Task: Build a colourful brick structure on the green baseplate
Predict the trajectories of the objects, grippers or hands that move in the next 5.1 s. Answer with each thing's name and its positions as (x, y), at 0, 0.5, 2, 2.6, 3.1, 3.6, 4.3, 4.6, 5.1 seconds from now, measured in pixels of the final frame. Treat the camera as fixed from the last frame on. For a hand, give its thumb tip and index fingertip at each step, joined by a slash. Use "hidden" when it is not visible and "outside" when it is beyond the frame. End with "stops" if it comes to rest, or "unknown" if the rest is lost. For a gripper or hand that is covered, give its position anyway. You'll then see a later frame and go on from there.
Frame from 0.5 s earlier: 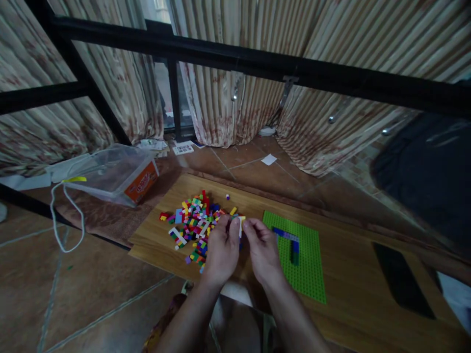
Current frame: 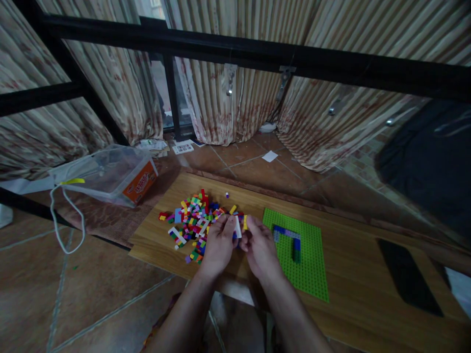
red brick cluster: (203, 194) (203, 194) (203, 194) (203, 194) (203, 194) (205, 199) (217, 221) (235, 213) (235, 217)
left hand: (237, 216)/(237, 227) (235, 215)/(235, 228) (230, 215)/(230, 222) (219, 220)/(220, 218) (213, 217)/(218, 216) (213, 216)/(218, 217) (209, 203)/(215, 212) (228, 211)/(226, 207) (234, 215)/(236, 224)
right hand: (248, 217)/(245, 227) (235, 222)/(235, 231) (238, 217)/(237, 227) (231, 225)/(232, 223) (220, 198)/(219, 198) (202, 191)/(202, 193) (226, 226)/(226, 223) (242, 215)/(240, 212) (238, 216)/(236, 214)

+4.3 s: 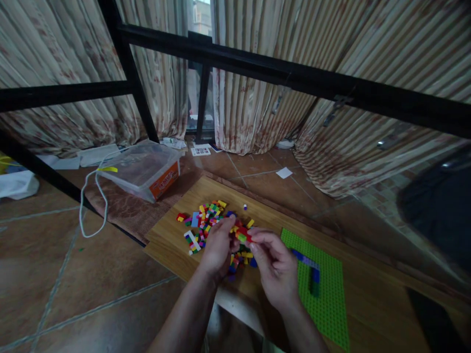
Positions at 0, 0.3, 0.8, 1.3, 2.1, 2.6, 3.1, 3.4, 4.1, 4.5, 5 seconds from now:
red brick cluster: (243, 234) (263, 229) (262, 234) (260, 235) (262, 241) hidden hidden hidden hidden hidden hidden
left hand: (236, 214)/(239, 224) (257, 227)/(251, 221) (260, 232)/(259, 241) (258, 227)/(256, 241) (258, 231)/(257, 248) (240, 220)/(240, 238) (241, 219)/(243, 237) (257, 230)/(256, 240) (243, 225)/(245, 235) (230, 229)/(232, 228) (227, 228)/(229, 228)
right hand: (255, 243)/(254, 239) (269, 233)/(266, 229) (265, 234)/(261, 231) (263, 235)/(259, 234) (267, 231)/(259, 236) (253, 236)/(248, 245) (256, 235)/(252, 247) unknown

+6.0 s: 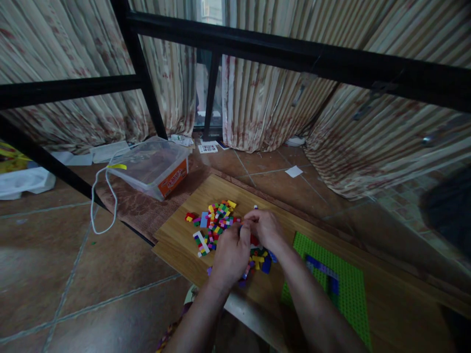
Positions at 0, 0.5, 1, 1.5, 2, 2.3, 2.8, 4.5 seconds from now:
yellow rectangular brick: (231, 204) (235, 203) (258, 229) (270, 243) hidden hidden hidden (316, 284)
dark blue brick: hidden hidden hidden (247, 235) (255, 241) (261, 236) (256, 233) hidden
left hand: (247, 225)/(251, 237) (238, 228)/(242, 240) (251, 221)/(252, 234) (260, 234)/(259, 242) (262, 242)/(268, 240) (263, 241)/(268, 238) (260, 237)/(261, 234) (293, 286)/(293, 270)
right hand: (245, 220)/(242, 221) (239, 204)/(236, 207) (257, 231)/(252, 227) (272, 231)/(264, 233) (264, 232)/(257, 232) (272, 230)/(262, 232) (276, 227)/(260, 231) (315, 281)/(312, 277)

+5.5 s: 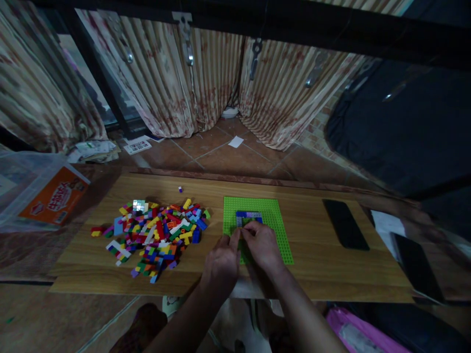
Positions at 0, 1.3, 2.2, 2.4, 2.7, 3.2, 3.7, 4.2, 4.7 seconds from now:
dark blue brick: hidden hidden hidden hidden (224, 229) (229, 229) (233, 226) (207, 238) (186, 249)
left hand: (235, 251)/(237, 231) (232, 247)/(234, 226) (238, 250)/(242, 231) (241, 244)/(241, 228) (217, 210)/(236, 215) (219, 212)/(242, 212) (227, 219)/(233, 218) (130, 202)/(139, 212) (93, 207)/(102, 219)
right hand: (242, 229)/(240, 234) (277, 222)/(275, 231) (261, 231)/(264, 237) (262, 231)/(265, 238) (266, 219)/(263, 226) (232, 236)/(230, 228) (232, 232)/(232, 227) (205, 243)/(211, 244) (179, 254)/(181, 247)

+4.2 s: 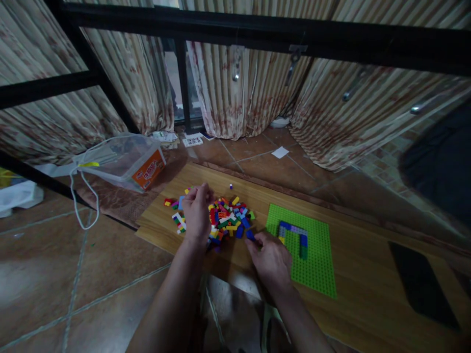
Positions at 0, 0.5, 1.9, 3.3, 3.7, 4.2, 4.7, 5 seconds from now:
dark blue brick: (250, 235) (233, 238) hidden hidden hidden hidden hidden hidden
small orange and yellow brick piece: hidden hidden (259, 224) (259, 227) (258, 225) (250, 219) hidden hidden
left hand: (207, 185)/(210, 194) (184, 182)/(187, 192) (264, 223)/(258, 230) (260, 221)/(260, 219) (258, 218)/(258, 218) (233, 224)/(241, 224) (222, 205)/(229, 205) (204, 192)/(207, 191)
right hand: (249, 239)/(252, 242) (228, 239)/(229, 235) (265, 217)/(261, 225) (263, 217)/(261, 226) (263, 218)/(263, 227) (256, 210)/(247, 208) (255, 211)/(248, 207) (213, 252)/(210, 245)

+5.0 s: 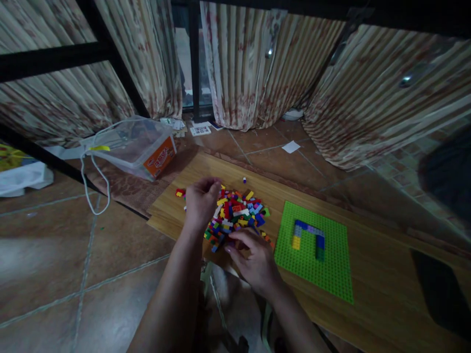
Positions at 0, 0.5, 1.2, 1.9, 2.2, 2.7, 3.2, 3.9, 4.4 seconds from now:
light blue and yellow brick piece: hidden hidden (262, 212) (272, 219) hidden hidden hidden hidden hidden
left hand: (221, 185)/(223, 183) (221, 185)/(223, 184) (261, 195)/(257, 203) (262, 199)/(259, 210) (257, 194)/(260, 204) (232, 181)/(235, 190) (234, 183)/(237, 189) (234, 180)/(238, 190) (265, 195)/(266, 205)
right hand: (229, 248)/(226, 240) (219, 239)/(213, 236) (277, 212)/(272, 208) (281, 211)/(271, 218) unknown

